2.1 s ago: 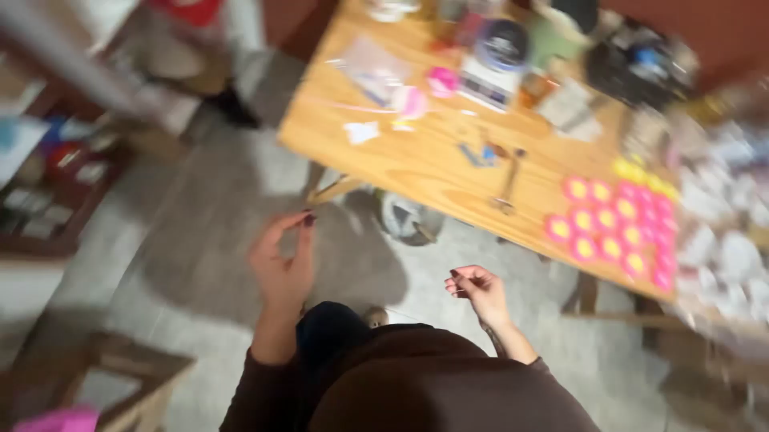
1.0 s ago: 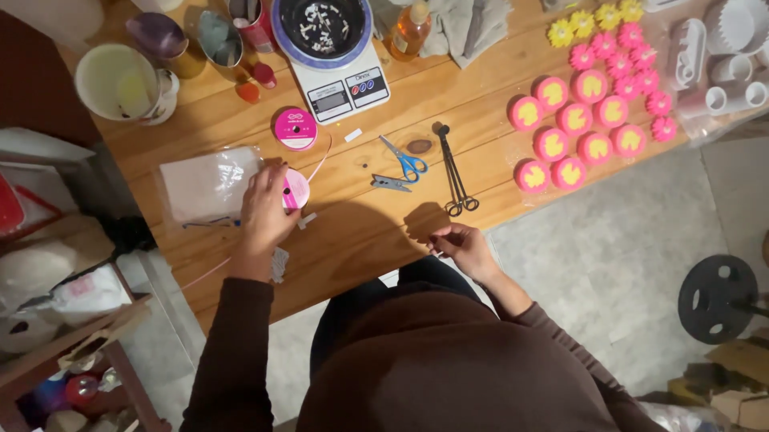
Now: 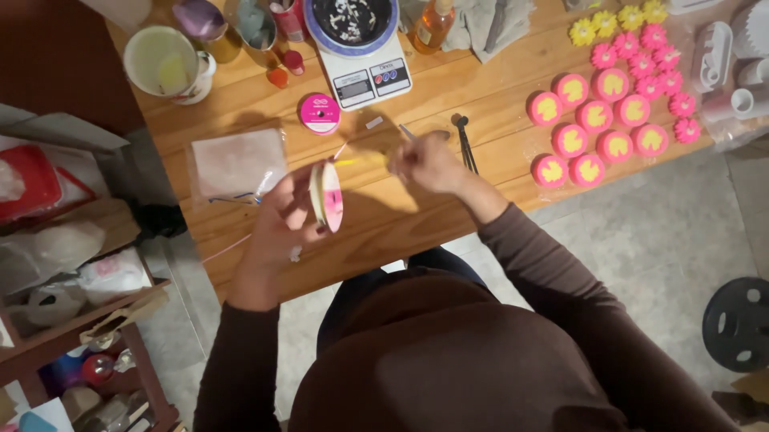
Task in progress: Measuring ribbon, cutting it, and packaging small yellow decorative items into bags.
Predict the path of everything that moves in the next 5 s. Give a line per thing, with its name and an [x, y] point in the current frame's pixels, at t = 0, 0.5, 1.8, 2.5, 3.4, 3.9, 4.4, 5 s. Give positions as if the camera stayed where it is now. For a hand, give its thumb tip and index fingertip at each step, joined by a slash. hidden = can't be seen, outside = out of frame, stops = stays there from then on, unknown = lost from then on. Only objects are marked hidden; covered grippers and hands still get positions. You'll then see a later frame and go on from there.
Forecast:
pale pink spool of yellow ribbon: [327, 197] [336, 177] [320, 156] [309, 153] [301, 131] [285, 129] [300, 144] [317, 144]
length of yellow ribbon: [363, 157] [346, 214] [372, 160] [350, 235] [342, 209] [363, 213] [376, 234] [377, 240]
left hand: [329, 232]/[324, 167] [338, 187]/[326, 160] [325, 177]/[311, 133] [293, 172]/[286, 143] [274, 146]/[277, 126] [261, 125]/[279, 135] [315, 157]/[274, 133] [348, 218]/[357, 215]
right hand: [398, 164]/[399, 172] [353, 248]/[331, 218] [423, 182]/[403, 198] [392, 258]/[387, 260] [348, 206]/[335, 206] [394, 241]/[389, 239] [406, 253]/[407, 262] [410, 261]/[409, 263]

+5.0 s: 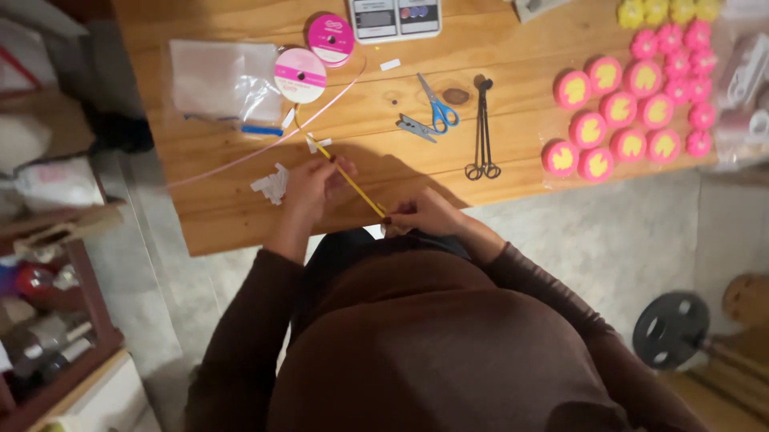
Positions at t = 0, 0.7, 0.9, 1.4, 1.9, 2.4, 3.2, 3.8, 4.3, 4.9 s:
length of yellow ribbon: [361, 192] [397, 190] [398, 174] [397, 182] [396, 185] [394, 180] [392, 174] [378, 177] [379, 179] [403, 168]
black wick trimmer scissors: [483, 128] [483, 128] [483, 128] [483, 128] [483, 128] [490, 131] [528, 123] [434, 172] [435, 174] [379, 101]
left hand: [333, 163]/[342, 161] [351, 180]/[346, 180] [382, 191]/[391, 179] [384, 151]/[379, 138] [390, 156]/[385, 141] [391, 163]/[386, 138] [389, 173]/[396, 144] [375, 182]/[394, 154] [376, 185]/[394, 157] [400, 205]/[410, 179]
right hand: [392, 218]/[390, 221] [418, 212]/[411, 209] [408, 181]/[404, 182] [411, 206]/[411, 207] [428, 202]/[430, 196] [498, 171]/[506, 159] [560, 165]/[563, 153] [477, 188]/[469, 191] [477, 190]/[468, 190] [395, 149]/[399, 150]

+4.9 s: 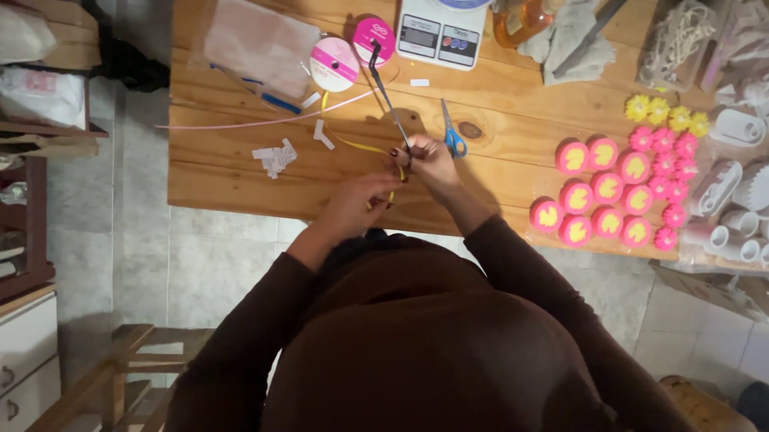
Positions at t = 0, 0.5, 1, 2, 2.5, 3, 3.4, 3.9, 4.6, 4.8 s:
length of yellow ribbon: [398, 172] [378, 151] [335, 170] [320, 170] [321, 169] [349, 205] [407, 211] [392, 153] [391, 128] [391, 128]
black wick trimmer scissors: [392, 108] [383, 110] [400, 141] [377, 153] [385, 158] [503, 146] [513, 145] [516, 153] [507, 134] [507, 134]
left hand: [384, 206]/[402, 183] [349, 141]/[346, 138] [322, 158]/[328, 141] [311, 167]/[332, 136] [314, 169]/[332, 131] [347, 187]/[339, 163] [423, 194]/[426, 170] [420, 151]/[428, 113] [431, 195]/[434, 181] [434, 200]/[433, 191]
right hand: [395, 152]/[398, 155] [395, 163]/[399, 157] [434, 174]/[426, 167] [411, 158]/[415, 164] [415, 172]/[422, 175] [503, 184]/[506, 182] [517, 186]/[533, 171] [535, 201]/[549, 188] [654, 235]/[679, 232] [609, 213]/[624, 200]

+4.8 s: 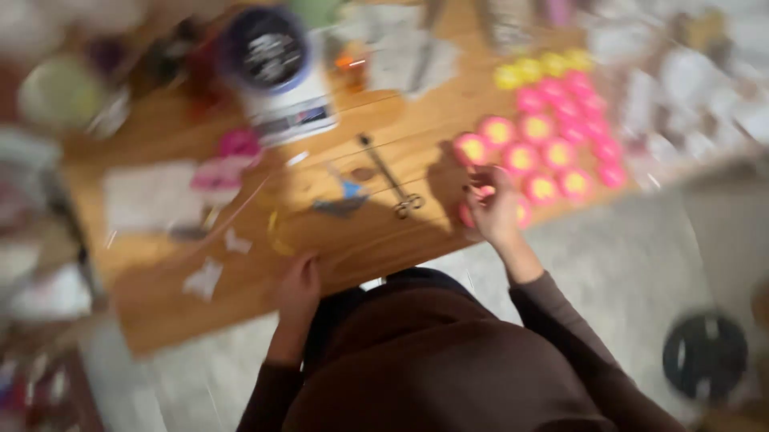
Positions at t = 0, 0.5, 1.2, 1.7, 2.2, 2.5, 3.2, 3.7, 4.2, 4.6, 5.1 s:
small clear plastic bag: hidden hidden hidden hidden hidden hidden [125, 190] [83, 170] [166, 202] [156, 230] [163, 236]
left hand: [314, 262]/[312, 254] [169, 307]/[165, 297] [133, 182]/[131, 176] [135, 214]/[117, 194] [130, 197]/[118, 183] [163, 202]/[144, 173] [158, 190]/[152, 179] [55, 158]/[66, 145] [126, 235]/[128, 192] [124, 210]/[134, 203] [136, 215]/[121, 209]
right hand: [472, 188]/[476, 170] [366, 201]/[356, 185] [293, 257]/[289, 239] [294, 273]/[293, 255] [285, 267]/[282, 252] [294, 266]/[288, 253] [292, 266]/[292, 254] [276, 258]/[271, 246] [195, 183]/[190, 182] [182, 211]/[176, 207] [186, 221]/[186, 210]

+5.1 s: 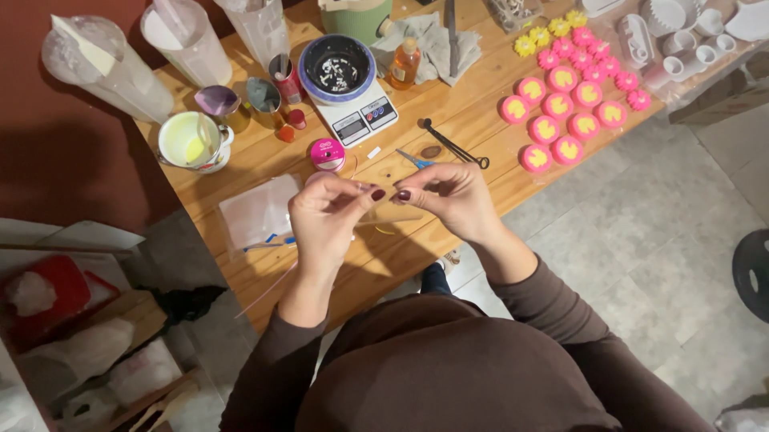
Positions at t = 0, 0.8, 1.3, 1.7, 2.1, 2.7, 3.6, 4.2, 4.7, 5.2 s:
small clear plastic bag: [390, 209] [432, 207] [420, 232] [421, 235] [421, 235] [422, 237] [422, 237] [421, 236] [416, 232] [426, 220]
left hand: [372, 192]/[359, 190] [351, 263]/[354, 258] [290, 294]/[285, 284] [281, 292]/[281, 287] [273, 287]/[266, 288] [286, 286]/[278, 283] [289, 285]/[282, 277] [288, 289]/[283, 283] [285, 299]/[276, 289] [318, 304]/[314, 289]
right hand: [406, 194]/[403, 186] [417, 177]/[419, 161] [423, 202]/[422, 191] [423, 204]/[422, 193] [423, 205]/[421, 195] [424, 207]/[421, 195] [423, 206]/[420, 196] [420, 205]/[419, 196] [423, 205]/[420, 195] [309, 265]/[303, 262]

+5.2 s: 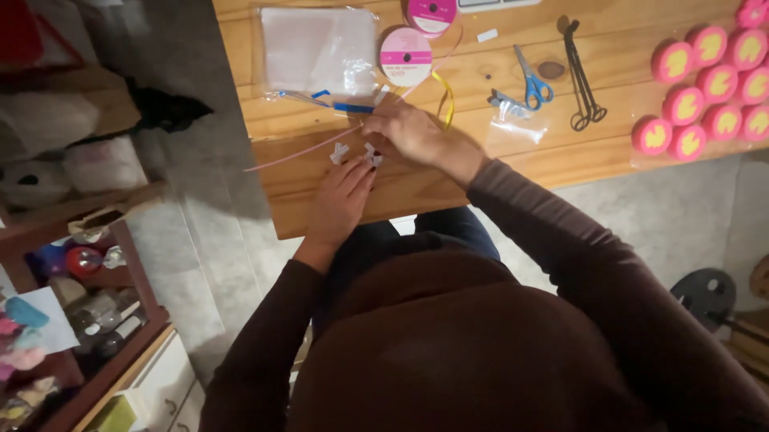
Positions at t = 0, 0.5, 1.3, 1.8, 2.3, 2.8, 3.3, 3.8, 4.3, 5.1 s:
small white paper label: hidden hidden hidden hidden [372, 164] [379, 172] [377, 177] [435, 212] [611, 268] outside
left hand: [369, 188]/[372, 171] [370, 186]/[373, 172] [442, 210]/[444, 203] [319, 194]/[320, 186] [360, 189]/[356, 172] [361, 189]/[356, 172] [347, 176]/[350, 173] [410, 212]/[413, 205] [574, 264]/[587, 246] outside
right hand: [374, 140]/[368, 133] [383, 139]/[381, 133] [477, 234]/[498, 242] [422, 114]/[424, 105] [380, 167]/[383, 158] [393, 175]/[398, 170] [382, 174]/[385, 171] [452, 207]/[461, 207] [653, 292]/[693, 302] outside

